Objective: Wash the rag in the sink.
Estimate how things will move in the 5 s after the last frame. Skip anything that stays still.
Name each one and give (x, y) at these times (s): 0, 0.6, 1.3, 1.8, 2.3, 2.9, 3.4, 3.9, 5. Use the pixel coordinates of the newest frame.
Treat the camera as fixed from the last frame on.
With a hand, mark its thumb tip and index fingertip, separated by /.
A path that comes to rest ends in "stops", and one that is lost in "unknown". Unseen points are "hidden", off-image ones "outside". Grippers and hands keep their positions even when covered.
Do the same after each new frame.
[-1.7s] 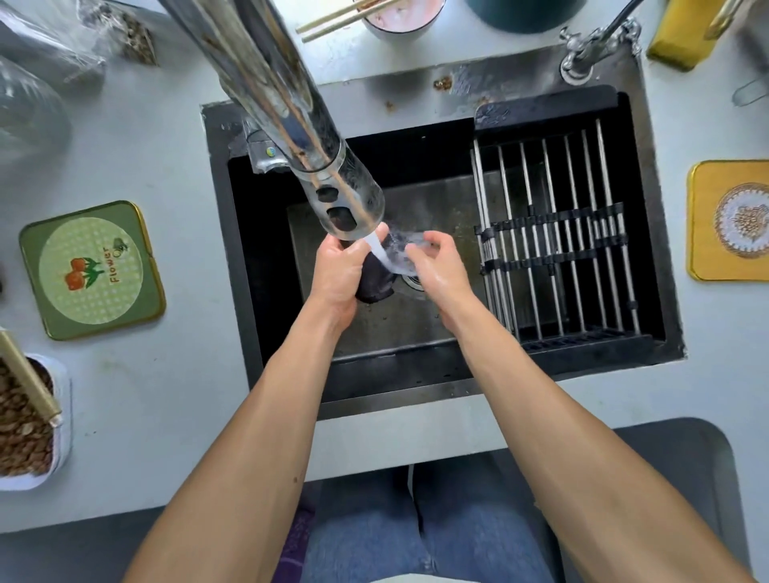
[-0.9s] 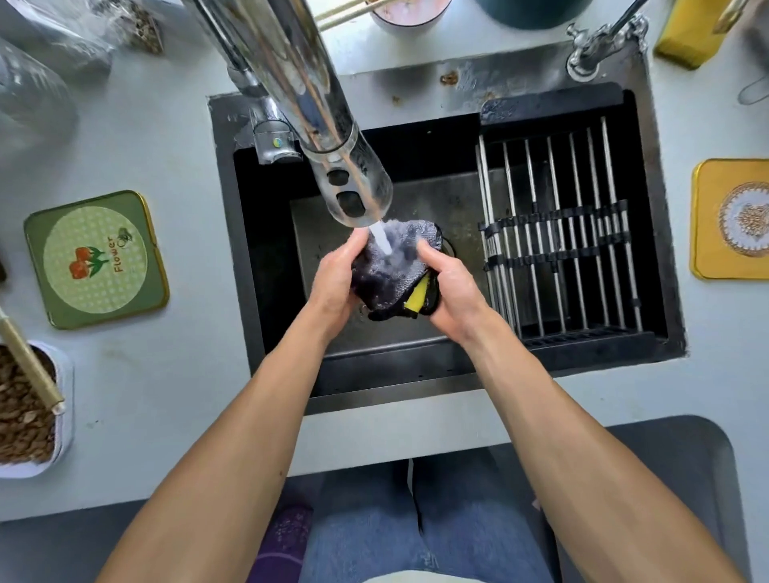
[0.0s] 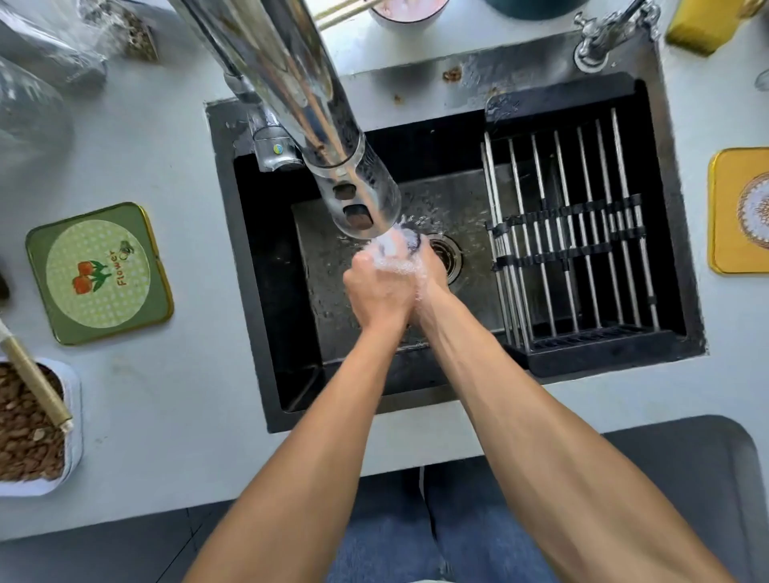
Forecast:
dark gray rag: (405, 244) (384, 289) (403, 263) (389, 277) (412, 285) (419, 285) (411, 285) (388, 296) (390, 287)
left hand: (389, 234)/(393, 257) (349, 241)/(357, 255) (375, 240)/(392, 265) (346, 239)/(368, 255) (396, 259)/(412, 263) (288, 167)/(296, 175) (288, 157)/(261, 134) (401, 315)/(407, 301) (379, 288)/(378, 272)
right hand: (406, 237)/(391, 256) (382, 237)/(366, 267) (405, 208)/(384, 232) (415, 220)/(395, 242) (411, 232)/(374, 262) (411, 248)/(399, 264) (406, 250)/(397, 258) (402, 272)/(396, 292) (400, 303)/(416, 296)

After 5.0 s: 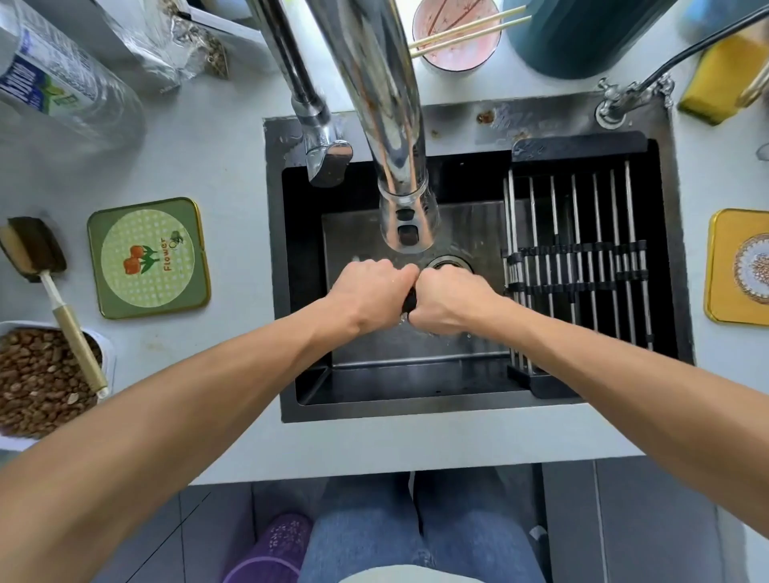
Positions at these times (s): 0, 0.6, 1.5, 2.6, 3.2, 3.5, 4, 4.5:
dark gray rag: (410, 299) (421, 307) (425, 344) (421, 321) (437, 349) (431, 344) (424, 322) (426, 312)
left hand: (399, 299)/(400, 284) (409, 307)/(402, 292) (451, 379)/(423, 368) (410, 335)/(401, 331) (475, 388)/(431, 375) (467, 380)/(424, 370) (410, 322)/(402, 326) (410, 305)/(403, 305)
right hand: (418, 315)/(433, 310) (410, 335)/(424, 329) (440, 317)/(426, 313) (418, 348)/(425, 327) (426, 322)/(423, 322) (433, 325)/(421, 315) (433, 326)/(442, 324) (424, 325)/(445, 336)

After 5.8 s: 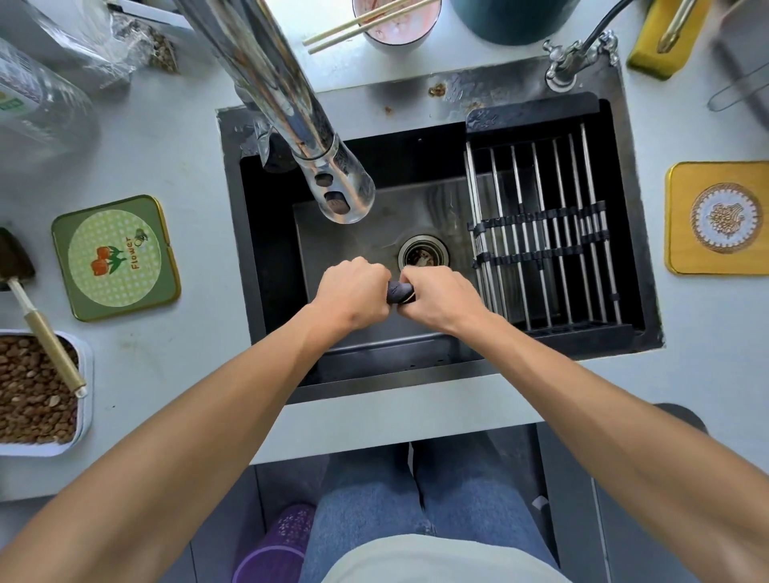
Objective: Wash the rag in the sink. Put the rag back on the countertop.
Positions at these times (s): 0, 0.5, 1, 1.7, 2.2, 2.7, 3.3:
dark gray rag: (400, 292) (409, 300) (424, 329) (536, 406) (722, 481) outside (729, 366)
left hand: (382, 295)/(375, 295) (426, 319)/(405, 310) (404, 336)/(414, 336) (510, 348)/(527, 368) (758, 432)/(735, 449) (751, 365)/(735, 365) (712, 393)/(718, 340)
right hand: (400, 303)/(408, 297) (423, 284)/(421, 280) (448, 300)/(434, 291) (584, 395)/(595, 402) outside/(740, 453) outside (715, 393)/(762, 362)

